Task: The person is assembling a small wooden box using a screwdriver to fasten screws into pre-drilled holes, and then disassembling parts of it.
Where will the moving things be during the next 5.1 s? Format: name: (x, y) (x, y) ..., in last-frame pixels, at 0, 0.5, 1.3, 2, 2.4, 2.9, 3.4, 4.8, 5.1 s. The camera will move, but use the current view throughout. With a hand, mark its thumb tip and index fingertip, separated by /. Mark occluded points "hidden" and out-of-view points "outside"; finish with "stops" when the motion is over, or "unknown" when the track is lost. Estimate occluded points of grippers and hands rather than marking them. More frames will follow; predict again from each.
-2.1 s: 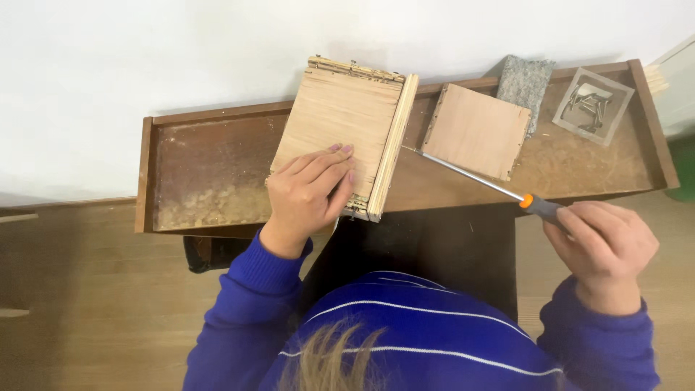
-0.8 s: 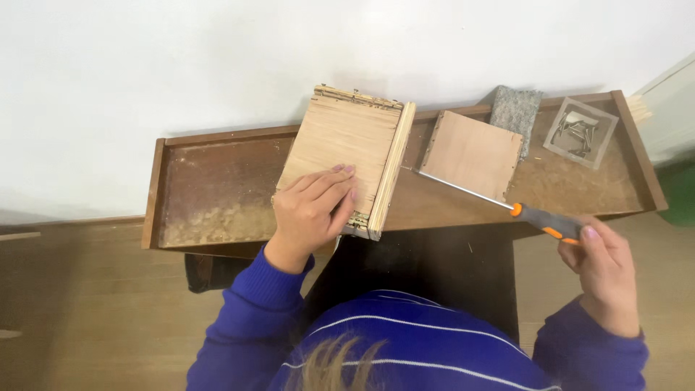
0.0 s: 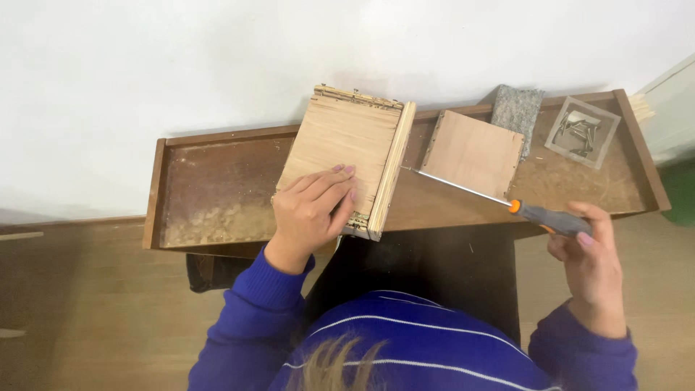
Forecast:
gray and orange screwdriver: (506, 203) (506, 204) (502, 205) (509, 201) (508, 200) (509, 200) (495, 205) (498, 200) (491, 205)
right hand: (579, 235)/(571, 209) (575, 243)/(572, 213) (584, 221)/(586, 263) (574, 236)/(583, 212) (569, 239)/(581, 211) (581, 230)/(580, 211) (572, 218)/(550, 239) (555, 238)/(563, 207) (562, 224)/(568, 251)

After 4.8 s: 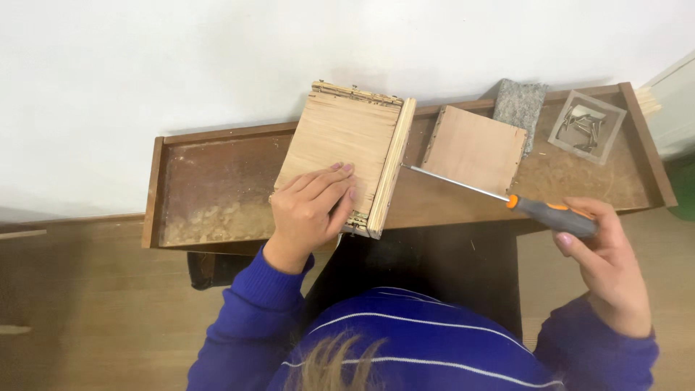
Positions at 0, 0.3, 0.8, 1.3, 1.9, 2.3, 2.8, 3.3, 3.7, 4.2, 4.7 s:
gray and orange screwdriver: (503, 199) (495, 204) (496, 202) (504, 198) (505, 202) (503, 201) (490, 203) (501, 192) (500, 188) (508, 177) (503, 183)
left hand: (351, 183)/(353, 186) (352, 184)/(354, 187) (352, 182)/(353, 186) (351, 183)/(353, 186) (353, 184)/(354, 187) (352, 182)/(354, 184) (356, 183)/(357, 184) (339, 147)/(291, 115) (341, 152)/(291, 115) stops
right hand: (561, 238)/(569, 206) (568, 223)/(575, 251) (563, 232)/(551, 211) (563, 233)/(570, 207) (574, 225)/(559, 215) (550, 233)/(569, 203) (539, 221)/(535, 241) (527, 210)/(543, 195) (536, 205)/(528, 193) (535, 190)/(548, 168) (535, 187)/(532, 206)

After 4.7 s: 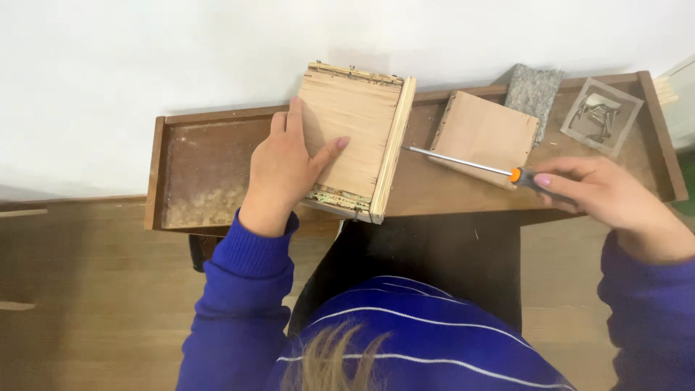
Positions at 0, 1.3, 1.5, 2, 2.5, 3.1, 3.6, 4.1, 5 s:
small wooden box: (350, 139) (352, 158) (361, 145) (366, 144) stops
gray and orange screwdriver: (505, 173) (494, 137) (491, 144) (491, 153) (540, 141) stops
left hand: (343, 139)/(294, 99) (319, 183)/(317, 169) (338, 181)/(334, 164) (380, 208)/(358, 168) (381, 202)/(360, 168) (380, 201)/(362, 166) (379, 203)/(369, 169) stops
right hand: (538, 178)/(533, 197) (518, 158)/(531, 132) (521, 168)/(533, 144) (519, 178)/(534, 154) (570, 171)/(587, 151) (573, 104)/(586, 90) (579, 113)/(577, 102) (581, 113)/(583, 105) (582, 116)/(580, 123)

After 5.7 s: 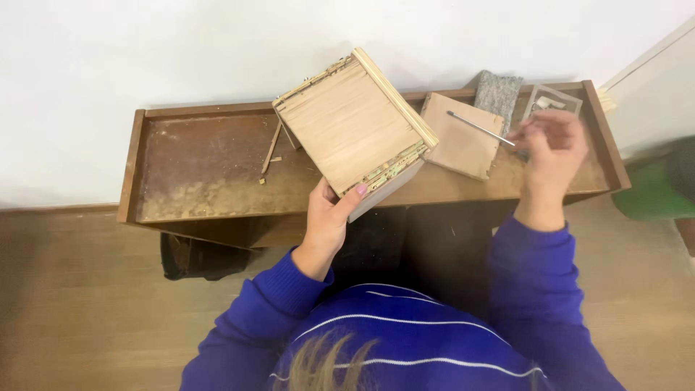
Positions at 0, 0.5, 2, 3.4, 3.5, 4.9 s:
small wooden box: (354, 129) (354, 130) (356, 126) (359, 125) (359, 124) (366, 122)
gray and orange screwdriver: (504, 140) (504, 140) (504, 140) (504, 140) (504, 140) (539, 246)
metal screw: (513, 135) (405, 204) (381, 201) hidden hidden (416, 176)
left hand: (363, 187)/(356, 164) (366, 187)/(353, 161) (369, 191)/(360, 162) (373, 192)/(362, 162) (373, 191)/(362, 163) (384, 182)/(373, 162)
right hand: (530, 131)/(534, 116) (406, 198)/(411, 192) (378, 204)/(390, 196) (406, 189)/(409, 188) (408, 191)/(409, 186) (559, 275)/(572, 259)

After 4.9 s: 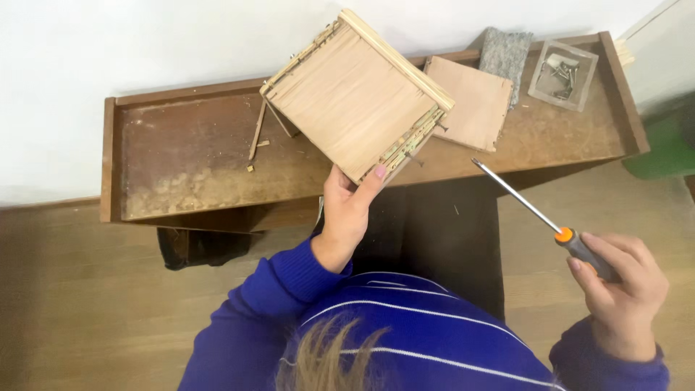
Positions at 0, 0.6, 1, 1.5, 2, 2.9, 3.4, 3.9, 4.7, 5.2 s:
gray and orange screwdriver: (551, 225) (515, 226) (523, 228) (528, 224) (510, 224) (532, 216) (520, 219) (515, 218) (511, 215) (504, 214)
right hand: (572, 255)/(587, 237) (540, 249)/(548, 236) (544, 236)/(552, 249) (567, 233)/(558, 243) (542, 268)/(549, 244) (584, 262)/(595, 234) (562, 273)/(569, 239) (590, 242)/(558, 247) (583, 244)/(552, 234) (573, 231)/(549, 264)

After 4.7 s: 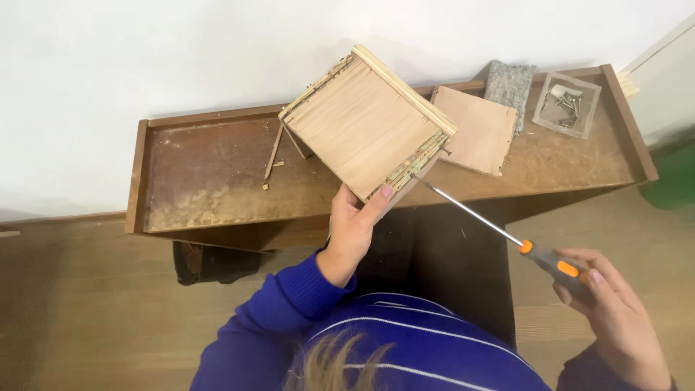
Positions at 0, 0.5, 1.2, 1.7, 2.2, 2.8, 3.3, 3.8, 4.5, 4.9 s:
gray and orange screwdriver: (515, 240) (509, 239) (505, 238) (528, 244) (504, 250) (539, 237) (512, 250) (536, 241) (511, 253) (519, 250)
right hand: (588, 271)/(557, 260) (579, 258)/(556, 291) (565, 266)/(548, 293) (557, 275)/(580, 265) (545, 265)/(513, 282) (580, 273)/(587, 259) (551, 281)/(545, 277) (560, 262)/(581, 256) (541, 301)/(554, 275) (555, 279)/(559, 266)

